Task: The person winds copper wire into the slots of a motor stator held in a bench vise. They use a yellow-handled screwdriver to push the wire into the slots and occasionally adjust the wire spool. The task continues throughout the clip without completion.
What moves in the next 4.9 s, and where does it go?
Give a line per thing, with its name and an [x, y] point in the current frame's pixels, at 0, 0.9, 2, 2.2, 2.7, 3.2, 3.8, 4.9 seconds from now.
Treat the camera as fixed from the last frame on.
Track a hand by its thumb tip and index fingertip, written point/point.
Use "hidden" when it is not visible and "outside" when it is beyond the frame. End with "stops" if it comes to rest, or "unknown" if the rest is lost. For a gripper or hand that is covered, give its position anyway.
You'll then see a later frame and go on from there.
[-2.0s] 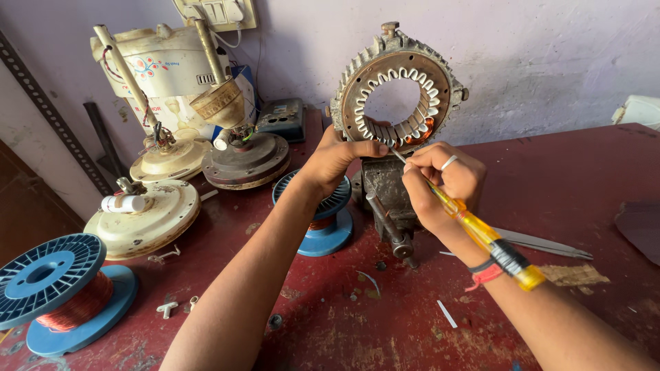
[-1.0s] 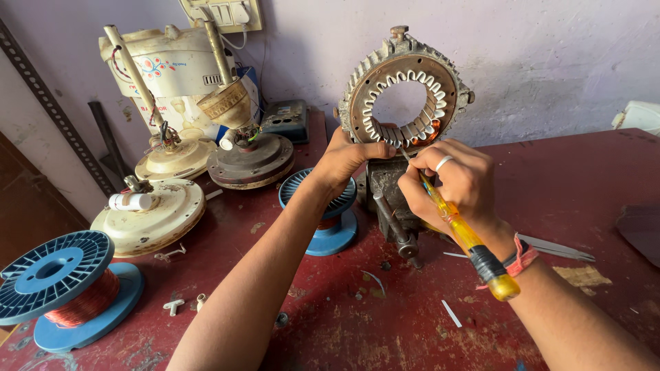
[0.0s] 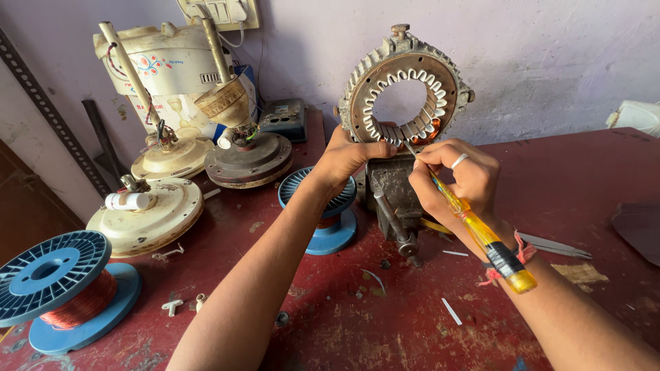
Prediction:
yellow-handled screwdriver: [470, 218] [474, 216] [478, 164] [482, 192] [485, 174] [481, 174] [455, 224] [468, 196]
left hand: [392, 150]/[394, 129] [390, 152]/[392, 131] [384, 154]/[388, 133] [385, 154]/[387, 130] [383, 153]/[387, 128] [382, 152]/[385, 132] [391, 154]/[391, 125] [386, 172]/[421, 153]
right hand: [420, 160]/[425, 161] [418, 162]/[422, 161] [407, 153]/[406, 149] [410, 158]/[409, 156] [409, 140]/[406, 144] [408, 141]/[404, 147] [406, 160]/[410, 161] [467, 190]/[476, 189]

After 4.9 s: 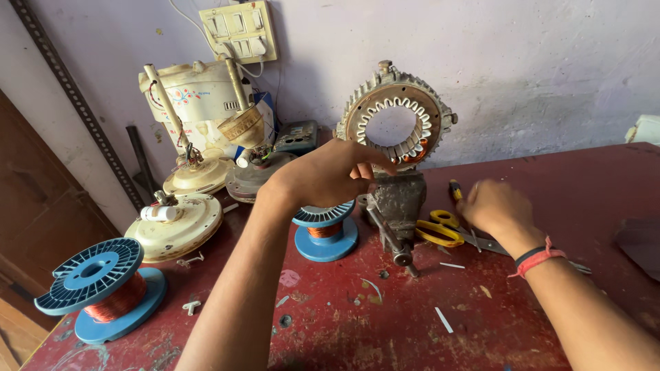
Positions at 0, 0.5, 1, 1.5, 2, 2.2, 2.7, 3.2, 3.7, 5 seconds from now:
smaller blue spool of copper wire: [324, 225] [324, 225] [324, 225] [324, 225] [324, 225] [324, 225] [321, 218] [261, 187] [288, 229] [308, 269]
left hand: [367, 186]/[398, 169] [357, 188]/[391, 164] [372, 192]/[393, 176] [374, 191]/[388, 180] [370, 182]/[382, 181] [348, 193]/[365, 160] [321, 223]/[331, 189] [253, 168]/[254, 141] [293, 226]/[301, 183] [352, 195]/[398, 166]
right hand: [460, 203]/[470, 202] [382, 200]/[409, 231] [381, 212]/[389, 225] [396, 179]/[391, 180] [396, 175]/[394, 171] [383, 190]/[382, 186] [393, 184]/[389, 178] [401, 176]/[391, 171] [427, 165]/[410, 172] [405, 210]/[408, 235]

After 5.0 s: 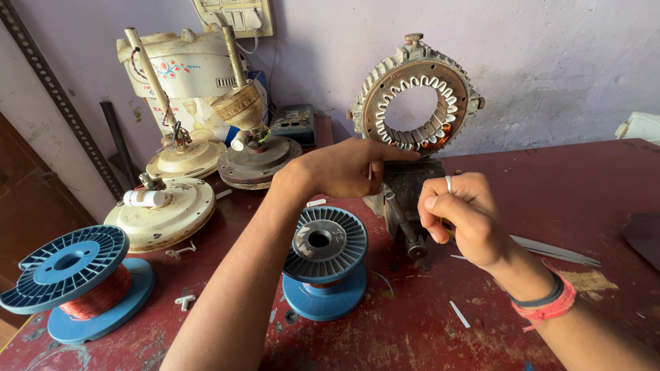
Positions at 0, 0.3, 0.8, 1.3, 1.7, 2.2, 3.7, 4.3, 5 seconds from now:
thin copper wire strand: hidden hidden [428, 156] [426, 152] [420, 134] hidden [406, 153] [411, 148] [412, 142]
left hand: [370, 182]/[421, 154] [392, 183]/[414, 162] [408, 160]/[402, 154] [379, 123]/[365, 130] [308, 66]/[351, 87] [342, 73]/[391, 95] [349, 93]/[386, 110] [353, 104]/[384, 111] [355, 105]/[384, 107]
right hand: [432, 200]/[433, 227] [445, 174]/[438, 189] [445, 152]/[456, 137] [430, 157]/[431, 144] [425, 145]/[414, 126] [412, 129]/[398, 112] [411, 156]/[413, 149] [415, 152]/[418, 143] [414, 147]/[418, 139]

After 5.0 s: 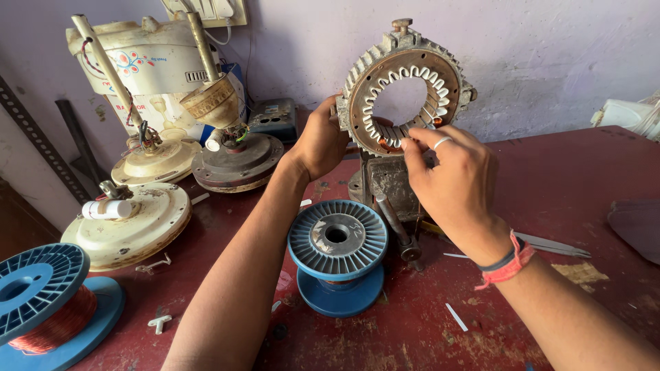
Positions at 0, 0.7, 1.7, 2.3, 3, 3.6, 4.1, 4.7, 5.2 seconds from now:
smaller blue spool of copper wire: [339, 258] [339, 258] [339, 258] [339, 258] [339, 258] [339, 258] [339, 258] [353, 268] [343, 247]
thin copper wire strand: [406, 136] [404, 159] hidden [401, 150] hidden hidden hidden hidden hidden
left hand: [341, 97]/[372, 98] [345, 128]/[352, 134] [391, 145]/[380, 113] [386, 145]/[381, 122] [392, 147]/[378, 110] [389, 149]/[379, 114] [390, 152]/[377, 114] [368, 289]/[375, 204] [347, 248]/[362, 181]
right hand: [409, 142]/[412, 133] [411, 164]/[408, 156] [407, 166]/[411, 161] [407, 161]/[405, 148] [415, 164]/[420, 170] [359, 241]/[370, 252] [375, 219]/[387, 238] [433, 188]/[439, 220] [397, 211]/[410, 214]

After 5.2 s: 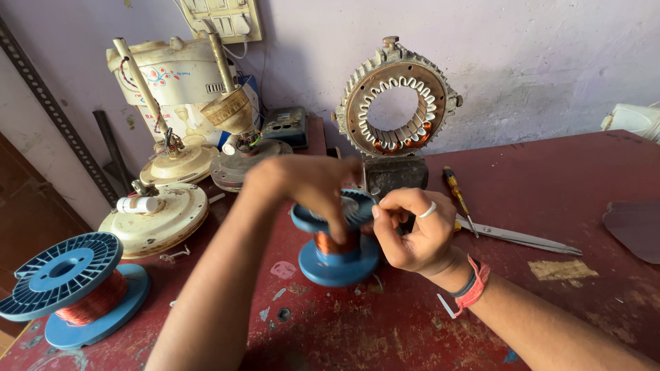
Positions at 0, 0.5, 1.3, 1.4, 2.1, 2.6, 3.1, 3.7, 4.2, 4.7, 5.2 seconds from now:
smaller blue spool of copper wire: [336, 238] [271, 154] [304, 157] [302, 161] [195, 106] [199, 84] [286, 110] [275, 123] [221, 127] [204, 88] [169, 109]
thin copper wire strand: hidden hidden hidden hidden hidden hidden hidden hidden [325, 241] [334, 203] [329, 242]
left hand: [338, 238]/[355, 181] [257, 121]/[266, 101] [288, 113]/[297, 103] [285, 117]/[295, 109] [174, 71]/[152, 62] [172, 50]/[151, 17] [270, 73]/[267, 51] [271, 79]/[274, 49] [207, 83]/[215, 79] [153, 53]/[173, 57] [143, 81]/[137, 72]
right hand: [377, 203]/[388, 205] [389, 191]/[406, 175] [327, 228]/[340, 212] [332, 229]/[338, 223] [326, 261]/[347, 265] [320, 276]/[304, 227] [303, 288]/[293, 226] [298, 282]/[289, 252] [342, 240]/[334, 245] [371, 240]/[374, 251] [370, 279]/[387, 279]

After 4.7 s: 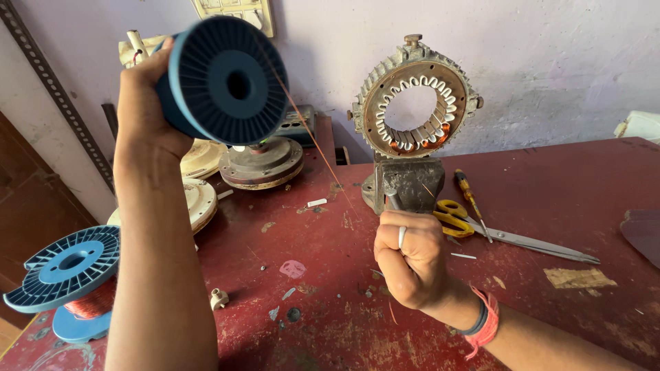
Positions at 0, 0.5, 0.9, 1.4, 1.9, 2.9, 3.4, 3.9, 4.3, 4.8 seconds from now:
smaller blue spool of copper wire: [220, 85] [183, 105] [200, 63] [307, 114] [254, 188] [268, 207] [287, 226] stops
thin copper wire strand: [353, 206] [348, 246] [356, 253] [365, 263] [375, 274] [370, 258] hidden hidden hidden [434, 189]
left hand: [169, 48]/[188, 52] [157, 76]/[151, 67] [186, 42]/outside [299, 132]/outside [237, 175]/[281, 117] [279, 203]/[287, 168] [308, 223]/[281, 207] [343, 160]/[378, 149] [382, 182]/[418, 171] [406, 161]/[403, 159]
right hand: [389, 245]/[391, 257] [388, 285]/[406, 286] [356, 269]/[333, 261] [365, 217]/[390, 155] [407, 270]/[393, 272] [388, 199]/[402, 216] [393, 176]/[405, 178] [403, 179]/[411, 187] [408, 186]/[414, 191] [442, 136]/[448, 139]

